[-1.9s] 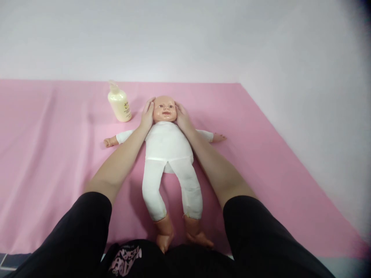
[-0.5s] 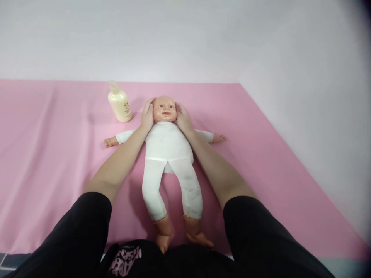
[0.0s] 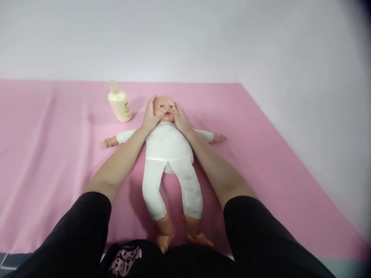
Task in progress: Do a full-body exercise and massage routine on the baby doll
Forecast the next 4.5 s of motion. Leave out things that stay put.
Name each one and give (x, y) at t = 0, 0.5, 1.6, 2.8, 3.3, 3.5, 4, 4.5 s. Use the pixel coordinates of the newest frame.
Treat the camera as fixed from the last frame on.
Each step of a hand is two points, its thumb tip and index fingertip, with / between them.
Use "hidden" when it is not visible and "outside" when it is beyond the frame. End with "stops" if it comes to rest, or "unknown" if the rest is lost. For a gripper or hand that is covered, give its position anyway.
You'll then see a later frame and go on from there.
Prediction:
left hand: (164, 111)/(157, 96) (159, 105)/(159, 97) (170, 117)/(155, 97) (158, 108)/(155, 98) (152, 104)/(154, 99) (154, 108)/(155, 99) (166, 118)/(156, 97) (168, 123)/(155, 96)

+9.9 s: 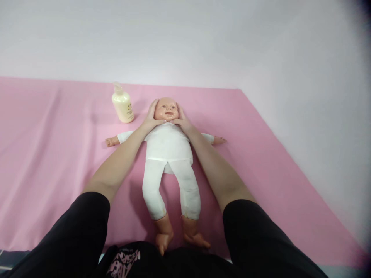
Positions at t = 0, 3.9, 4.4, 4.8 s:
right hand: (169, 122)/(174, 102) (165, 121)/(175, 101) (168, 114)/(175, 102) (172, 109)/(175, 102)

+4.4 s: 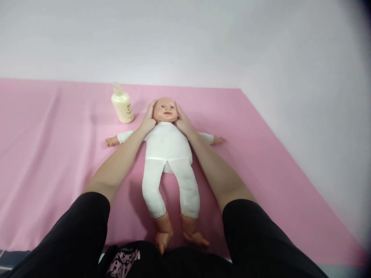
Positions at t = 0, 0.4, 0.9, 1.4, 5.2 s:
right hand: (168, 114)/(175, 102) (171, 109)/(174, 102) (175, 105)/(174, 101) (175, 108)/(174, 101) (158, 148)/(149, 140)

